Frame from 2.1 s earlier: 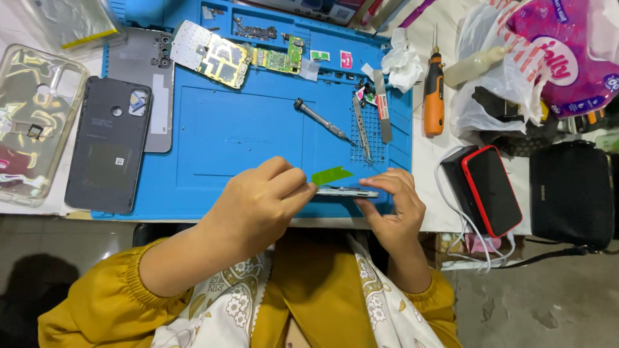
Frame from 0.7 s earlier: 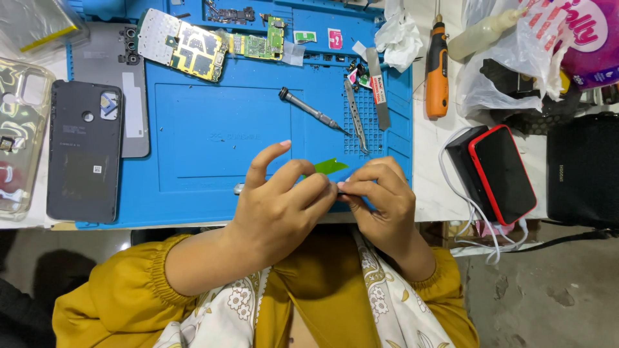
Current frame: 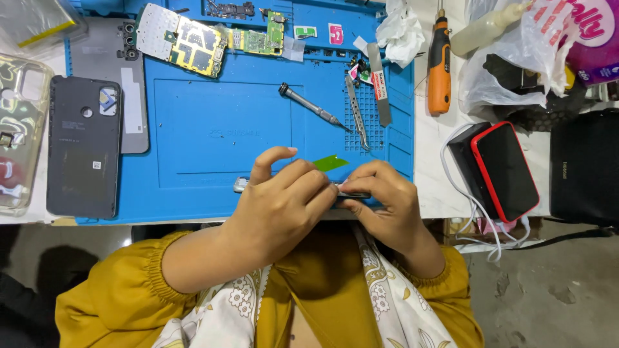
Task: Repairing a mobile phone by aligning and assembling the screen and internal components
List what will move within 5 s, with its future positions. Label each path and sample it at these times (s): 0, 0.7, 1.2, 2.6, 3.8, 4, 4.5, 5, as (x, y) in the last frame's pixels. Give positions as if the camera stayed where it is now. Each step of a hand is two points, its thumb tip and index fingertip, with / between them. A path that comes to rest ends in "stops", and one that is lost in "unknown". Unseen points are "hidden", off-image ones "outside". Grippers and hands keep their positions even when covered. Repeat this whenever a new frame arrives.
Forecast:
smartphone with back cover removed: (309, 188) (310, 189) (308, 190) (310, 185) (317, 175) stops
left hand: (325, 178)/(321, 198) (344, 179)/(335, 198) (342, 192)/(341, 200) (296, 175)/(303, 185) (302, 147)/(295, 171) (302, 146)/(294, 169) (307, 142)/(296, 168) (309, 143)/(295, 174)
right hand: (342, 200)/(343, 188) (358, 197)/(357, 188) (350, 206)/(354, 202) (330, 195)/(332, 188) (336, 164)/(363, 174) (337, 160)/(353, 172) (334, 155)/(349, 173) (323, 164)/(332, 165)

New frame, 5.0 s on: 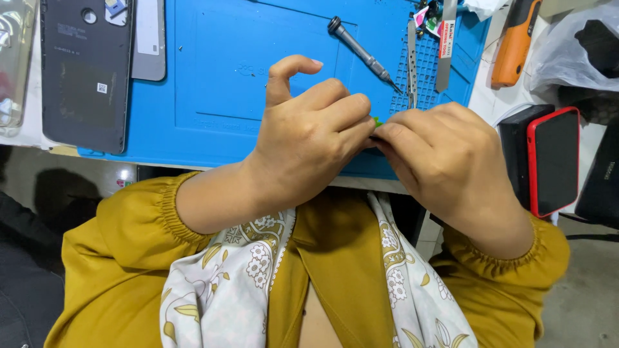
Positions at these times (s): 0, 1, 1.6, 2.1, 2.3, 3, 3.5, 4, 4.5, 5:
smartphone with back cover removed: (368, 142) (368, 147) (362, 148) (366, 147) (366, 148) (362, 155) (364, 148) stops
left hand: (372, 104)/(345, 138) (356, 108)/(344, 141) (346, 115)/(342, 153) (353, 115)/(344, 154) (352, 117)/(343, 157) (342, 114)/(338, 156) (374, 124)/(367, 145) (377, 123)/(364, 150) (367, 114)/(365, 144) (369, 128)/(369, 150)
right hand: (378, 131)/(387, 134) (389, 137)/(404, 151) (374, 161)/(380, 147) (384, 154)/(383, 153) (383, 150)/(393, 158) (382, 142)/(397, 165) (385, 151)/(390, 149) (385, 147)/(388, 147) (408, 147)/(402, 149) (407, 147)/(422, 175)

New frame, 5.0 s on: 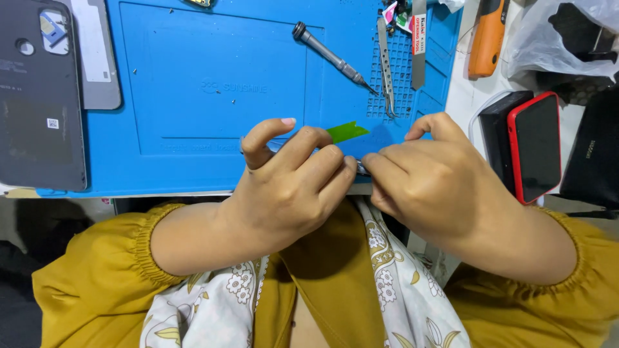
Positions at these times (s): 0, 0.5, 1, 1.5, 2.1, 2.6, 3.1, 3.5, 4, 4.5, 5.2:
smartphone with back cover removed: (339, 161) (336, 163) (338, 164) (338, 165) (334, 166) (333, 163) (331, 160) (331, 167) (331, 180) (352, 145) (283, 180)
left hand: (340, 149)/(342, 170) (337, 156)/(343, 180) (344, 150)/(340, 182) (340, 151)/(343, 180) (359, 156)/(359, 177) (364, 151)/(353, 181) (370, 159)/(362, 180) (366, 163)/(355, 183) (314, 198)/(298, 217) (344, 251)/(344, 212) (320, 213)/(269, 131)
right hand: (383, 159)/(400, 187) (371, 173)/(379, 186) (378, 172)/(381, 181) (379, 170)/(382, 184) (378, 174)/(376, 173) (375, 170)/(376, 169) (379, 163)/(376, 174) (375, 175)/(376, 180) (388, 193)/(424, 174) (366, 163)/(369, 130) (316, 223)/(310, 197)

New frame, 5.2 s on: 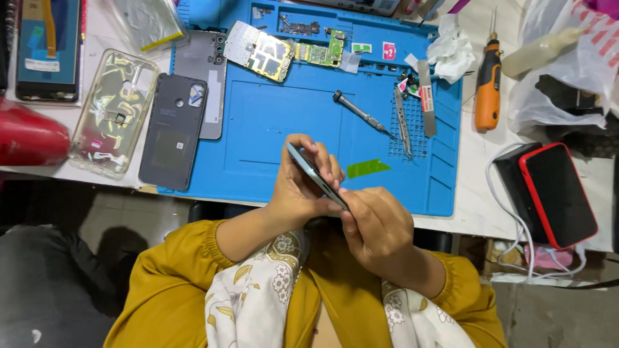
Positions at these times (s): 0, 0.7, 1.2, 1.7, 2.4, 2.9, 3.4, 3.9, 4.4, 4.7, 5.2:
smartphone with back cover removed: (320, 180) (310, 185) (311, 179) (315, 186) (316, 192) (319, 196) (321, 194) (323, 178) (326, 159) (320, 166) (326, 184)
left hand: (346, 211)/(314, 149) (331, 219)/(293, 163) (319, 199)/(288, 153) (333, 217)/(282, 169) (322, 229)/(281, 176) (314, 215)/(284, 182) (337, 220)/(287, 180) (333, 182)/(288, 166) (310, 163)/(286, 139) (309, 166)/(289, 141) (315, 176)/(297, 142)
right hand: (342, 209)/(339, 193) (330, 214)/(325, 195) (333, 206)/(336, 193) (338, 202)/(341, 204) (347, 203)/(349, 211) (343, 210)/(353, 219) (351, 206)/(355, 206) (353, 189)/(364, 183) (359, 153)/(363, 152) (361, 162)/(355, 161) (360, 183)/(356, 175)

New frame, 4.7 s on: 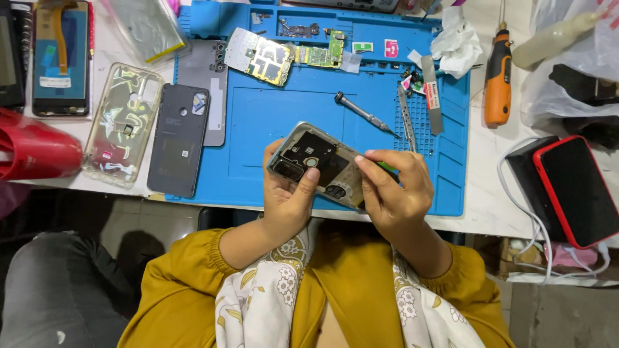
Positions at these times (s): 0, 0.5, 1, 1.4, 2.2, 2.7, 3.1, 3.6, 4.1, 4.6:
smartphone with back cover removed: (321, 168) (328, 186) (333, 204) (336, 210) (333, 209) (332, 209) (333, 209) (332, 208) stops
left hand: (311, 168)/(290, 144) (317, 178)/(298, 145) (330, 192)/(323, 156) (333, 198)/(330, 164) (325, 197)/(319, 172) (326, 198)/(320, 174) (325, 196)/(319, 172) (325, 197)/(319, 172) (328, 196)/(320, 171) (330, 193)/(323, 169)
right hand: (363, 163)/(357, 162) (362, 185)/(357, 176) (363, 200)/(358, 194) (364, 209)/(365, 207) (351, 222)/(355, 211) (351, 223)/(356, 221) (353, 219)/(356, 214) (352, 216)/(354, 206) (360, 208)/(362, 197) (363, 193)/(365, 198)

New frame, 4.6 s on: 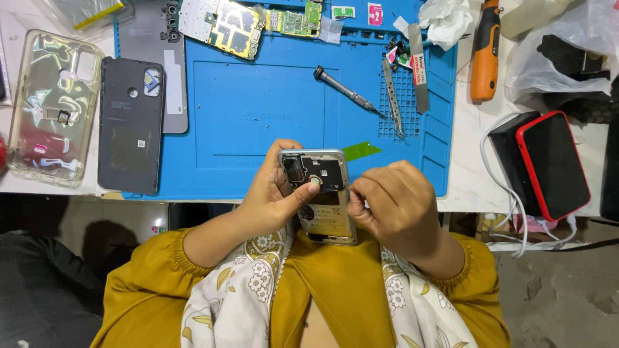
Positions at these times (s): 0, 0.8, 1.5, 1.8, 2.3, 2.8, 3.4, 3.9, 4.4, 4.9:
smartphone with back cover removed: (319, 195) (320, 196) (314, 182) (313, 183) (319, 181) (322, 183) (313, 186) (312, 180) (309, 174) (328, 193)
left hand: (315, 183)/(306, 156) (314, 176)/(308, 151) (306, 164)/(290, 138) (305, 166)/(290, 141) (316, 180)/(282, 144) (325, 186)/(318, 178) (312, 193)/(307, 188) (302, 190)/(300, 186) (299, 194)/(298, 189) (298, 264)/(294, 224)
right hand: (352, 184)/(354, 188) (352, 226)/(363, 219) (381, 166)/(388, 167) (379, 160)/(387, 161) (332, 219)/(339, 184) (340, 189)/(338, 178) (322, 184)/(325, 192) (319, 187)/(322, 185) (312, 187)/(310, 189) (323, 223)/(317, 217)

